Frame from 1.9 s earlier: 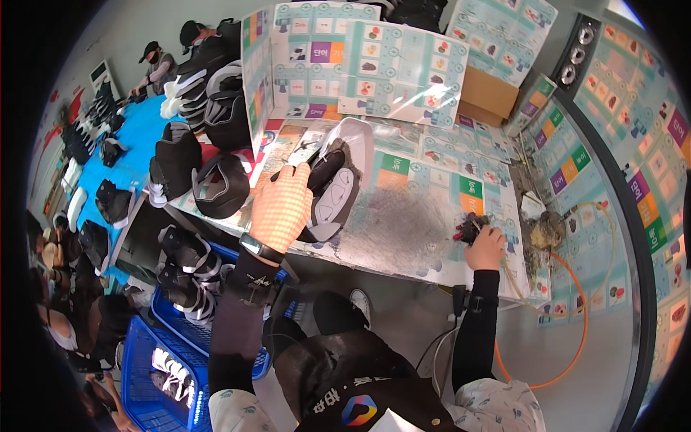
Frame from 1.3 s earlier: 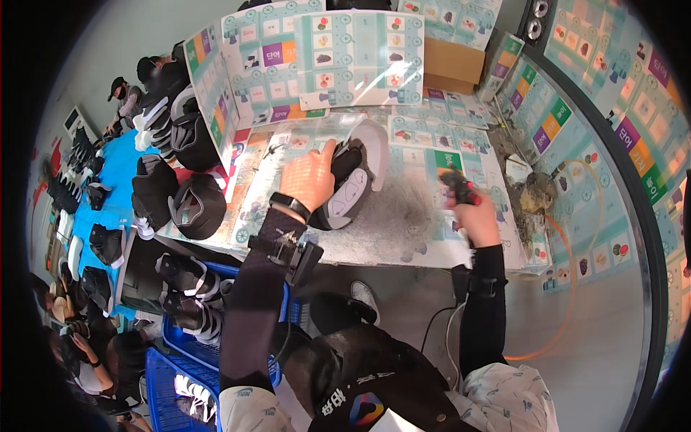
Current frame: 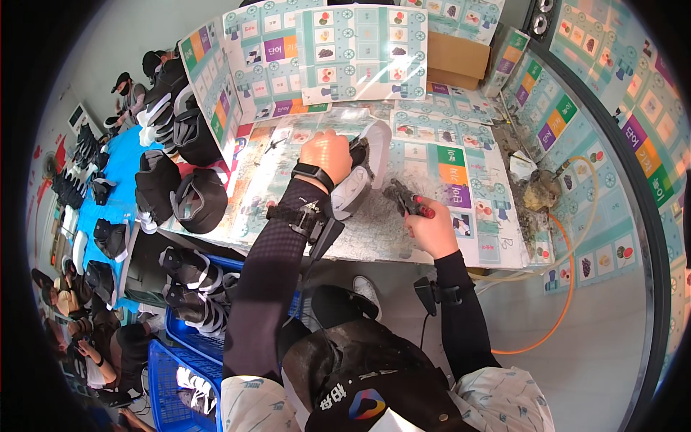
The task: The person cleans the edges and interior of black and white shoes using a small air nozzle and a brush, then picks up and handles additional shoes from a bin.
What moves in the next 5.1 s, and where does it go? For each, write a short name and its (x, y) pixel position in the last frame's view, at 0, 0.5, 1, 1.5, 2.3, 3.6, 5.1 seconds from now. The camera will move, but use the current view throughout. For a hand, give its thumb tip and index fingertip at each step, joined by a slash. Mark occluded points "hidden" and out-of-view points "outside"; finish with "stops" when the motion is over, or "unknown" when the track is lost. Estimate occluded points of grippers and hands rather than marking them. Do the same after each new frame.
black and white shoe upper: (360, 167) (365, 163) (371, 169) (379, 166) (382, 168) (376, 170) (344, 189)
black and red air spray gun with hoses: (407, 201) (395, 220) (393, 207) (407, 209) (414, 198) (405, 216) (377, 221)
left hand: (348, 151)/(338, 145) (354, 138)/(343, 138) (351, 154)/(352, 129) (364, 141)/(369, 125) (358, 169)/(368, 133) (356, 154)/(355, 140) (302, 211)/(295, 193)
right hand: (408, 213)/(407, 205) (399, 232)/(396, 223) (400, 216)/(398, 208) (405, 225)/(404, 216) (418, 210)/(420, 207) (405, 234)/(399, 225) (381, 238)/(379, 235)

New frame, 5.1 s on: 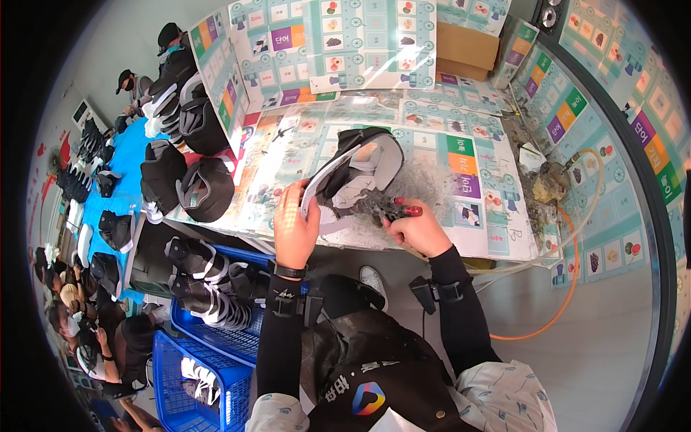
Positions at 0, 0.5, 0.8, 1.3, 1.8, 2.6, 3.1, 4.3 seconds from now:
black and white shoe upper: (354, 176) (356, 176) (354, 178) (372, 166) (354, 175) (301, 168) (367, 166) (334, 130)
black and red air spray gun with hoses: (388, 208) (405, 206) (394, 219) (432, 204) (474, 208) (469, 207) (462, 212) (459, 224)
left hand: (312, 198)/(305, 179) (314, 195)/(308, 178) (314, 197)/(307, 179) (314, 144)/(323, 144) (343, 146)/(340, 135) (276, 147)/(278, 129) (408, 155)/(405, 152) (381, 134)/(386, 125)
right hand: (392, 226)/(390, 223) (409, 215)/(409, 205) (395, 234)/(388, 225) (431, 223)/(423, 209) (470, 229)/(464, 210) (465, 230)/(458, 205) (463, 231)/(461, 219) (463, 241)/(459, 224)

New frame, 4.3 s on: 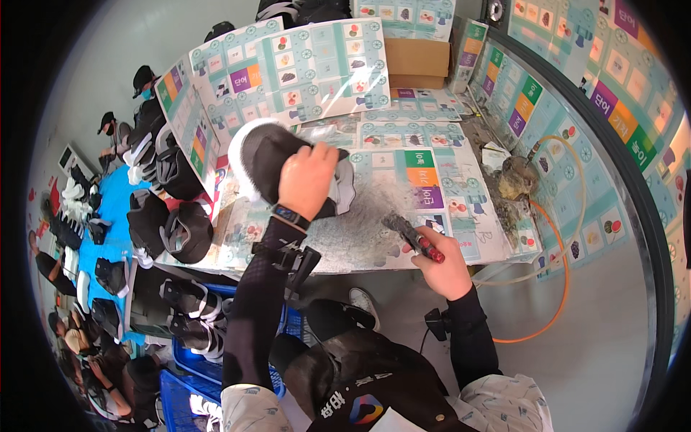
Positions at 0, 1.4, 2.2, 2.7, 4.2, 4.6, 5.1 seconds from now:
black and white shoe upper: (283, 167) (299, 178) (293, 199) (297, 206) (276, 243) (277, 252) (310, 214)
black and red air spray gun with hoses: (412, 237) (378, 232) (373, 224) (372, 232) (417, 226) (417, 226) (433, 203)
left hand: (327, 163)/(330, 154) (346, 185)/(340, 175) (317, 229)/(308, 217) (319, 242)/(311, 231) (235, 268)/(235, 254) (222, 273)/(226, 266) (295, 189)/(297, 198)
right hand: (418, 253)/(413, 237) (389, 242)/(389, 232) (381, 231)/(379, 225) (378, 240)/(377, 231) (327, 223)/(333, 218) (342, 226)/(353, 202) (434, 218)/(432, 203)

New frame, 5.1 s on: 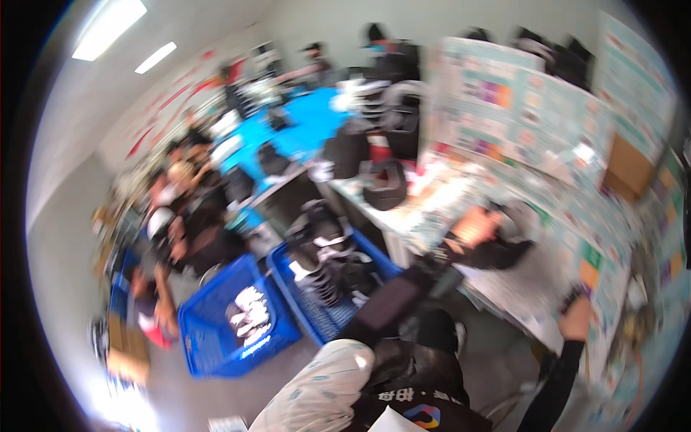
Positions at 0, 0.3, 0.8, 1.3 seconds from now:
right hand: (567, 310)/(574, 296) (581, 300)/(586, 292) (572, 304)/(577, 292) (575, 298)/(582, 289)

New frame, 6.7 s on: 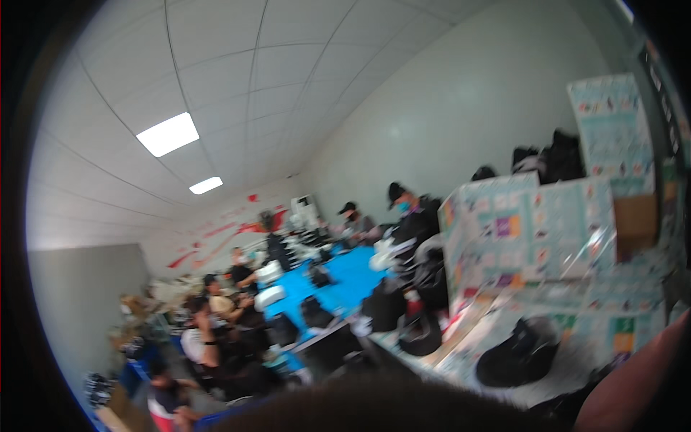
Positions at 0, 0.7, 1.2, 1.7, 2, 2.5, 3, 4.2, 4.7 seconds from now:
black and white shoe upper: (517, 354) (517, 354) (517, 354) (517, 354) (517, 354) (517, 354) (528, 350) (513, 340) (513, 334)
black and red air spray gun with hoses: hidden (596, 381) (596, 381) (596, 381) (596, 381) (596, 381) (600, 380) (560, 392) (576, 393)
left hand: outside/(382, 425) outside/(415, 418) outside/(454, 430) (423, 409)/(414, 395) (436, 407)/(433, 394) (506, 329)/(492, 334) (529, 323)/(526, 327) (510, 319)/(502, 330) (507, 310)/(502, 313)

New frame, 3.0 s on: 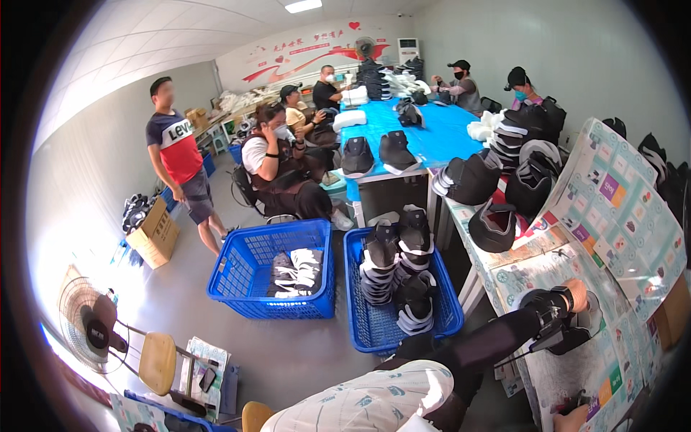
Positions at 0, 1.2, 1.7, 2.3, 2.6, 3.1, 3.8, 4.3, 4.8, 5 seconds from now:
black and white shoe upper: (561, 322) (562, 303) (568, 298) (565, 307) (575, 298) (564, 310) (567, 313) (566, 293) (440, 153) (415, 89)
black and red air spray gun with hoses: (569, 407) (560, 389) (565, 403) (551, 404) (557, 411) (538, 403) (565, 406) (593, 413) (595, 408) (595, 408)
left hand: (580, 299)/(575, 300) (575, 281)/(562, 286) (581, 273)/(574, 271) (577, 290)/(579, 277) (586, 274)/(594, 268) (579, 286)/(587, 283) (581, 293)/(587, 289) (577, 265)/(576, 253) (400, 147)/(405, 150) (443, 203)/(439, 186)
right hand: (563, 411)/(583, 402) (545, 392)/(548, 389) (548, 406)/(558, 399) (532, 407)/(540, 404) (536, 415)/(549, 407) (525, 413)/(534, 407) (543, 415)/(552, 409) (576, 424)/(593, 416) (559, 391)/(570, 378) (548, 394)/(557, 383)

